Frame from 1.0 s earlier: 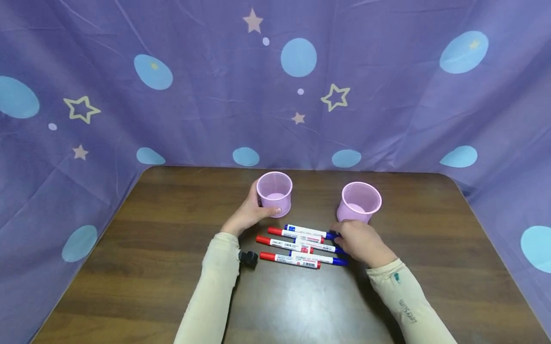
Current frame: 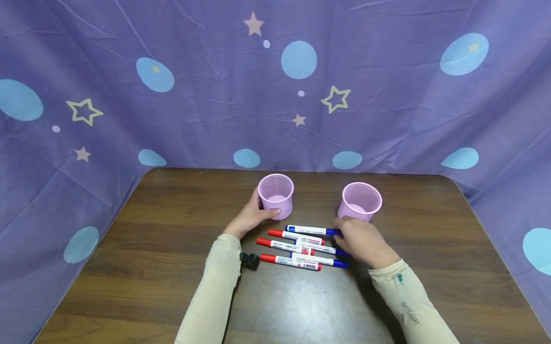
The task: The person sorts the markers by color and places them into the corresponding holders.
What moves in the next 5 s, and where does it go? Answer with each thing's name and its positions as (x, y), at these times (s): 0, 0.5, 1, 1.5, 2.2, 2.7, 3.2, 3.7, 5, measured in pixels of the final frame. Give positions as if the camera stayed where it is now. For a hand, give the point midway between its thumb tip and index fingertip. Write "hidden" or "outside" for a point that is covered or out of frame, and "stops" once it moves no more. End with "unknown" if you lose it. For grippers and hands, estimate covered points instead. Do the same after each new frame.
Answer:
white marker with blue cap: (313, 230) (313, 227) (323, 225) (327, 215) (300, 177) (282, 179) (276, 188) stops
right hand: (330, 235) (325, 229) (324, 222) (324, 209) (294, 168) (274, 168) (267, 175) (266, 175) (264, 167)

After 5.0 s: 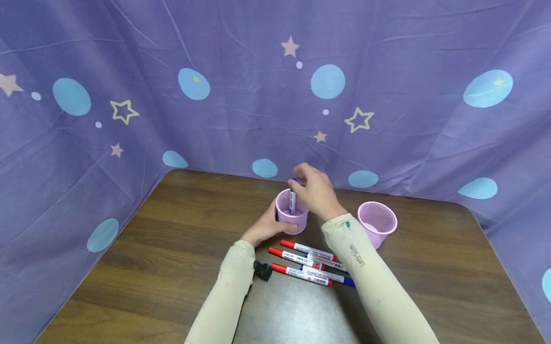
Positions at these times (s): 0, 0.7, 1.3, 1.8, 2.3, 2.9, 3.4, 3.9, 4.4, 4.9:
white marker with blue cap: (331, 263) (331, 263) (331, 263) (334, 264) (353, 271) (363, 275) (387, 271) (361, 231) (338, 205) (310, 192)
right hand: (285, 177) (306, 215) (342, 265) (348, 276) (370, 285) (383, 283) (387, 261) (362, 226) (337, 195) (309, 184)

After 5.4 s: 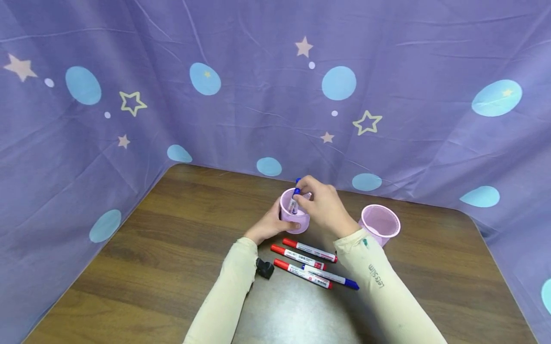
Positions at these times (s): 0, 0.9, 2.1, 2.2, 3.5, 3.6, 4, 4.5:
white marker with blue cap: (331, 276) (331, 276) (331, 276) (331, 276) (332, 276) (332, 276) (335, 277) (357, 281)
right hand: (290, 193) (281, 198) (282, 195) (287, 196) (348, 287) (347, 288) (352, 291) (375, 290)

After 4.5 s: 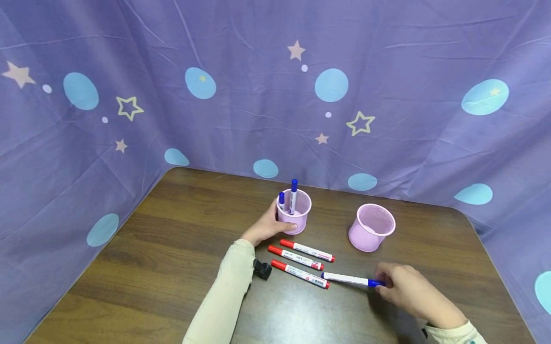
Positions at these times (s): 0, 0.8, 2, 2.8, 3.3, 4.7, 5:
white marker with blue cap: (353, 280) (369, 259) (327, 196) (311, 198) (305, 204) stops
right hand: (371, 288) (369, 249) (326, 185) (309, 185) (298, 197) stops

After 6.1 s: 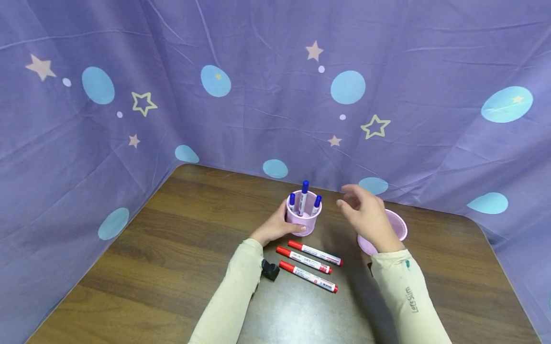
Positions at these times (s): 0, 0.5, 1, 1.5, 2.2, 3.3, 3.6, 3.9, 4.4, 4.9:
white marker with red cap: (304, 260) (304, 260) (304, 260) (304, 260) (304, 260) (305, 258) (306, 257) (305, 256) (301, 252) (287, 241)
left hand: (294, 212) (293, 212) (294, 212) (294, 212) (271, 239) (274, 251) (274, 251) (273, 248) (275, 239) (268, 227)
right hand: (335, 195) (385, 216) (381, 227) stops

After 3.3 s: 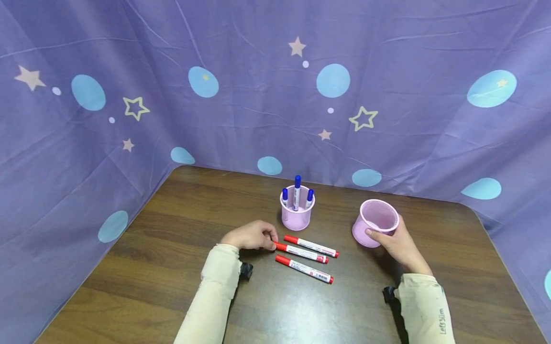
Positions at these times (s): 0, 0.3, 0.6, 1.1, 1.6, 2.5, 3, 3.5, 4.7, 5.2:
white marker with red cap: (300, 252) (301, 251) (299, 250) (295, 246) (280, 236) (263, 223) (262, 222) (264, 223) (380, 195) (377, 208)
left hand: (269, 247) (268, 246) (268, 243) (269, 234) (260, 223) (257, 211) (258, 215) (259, 209) (375, 184) (378, 195)

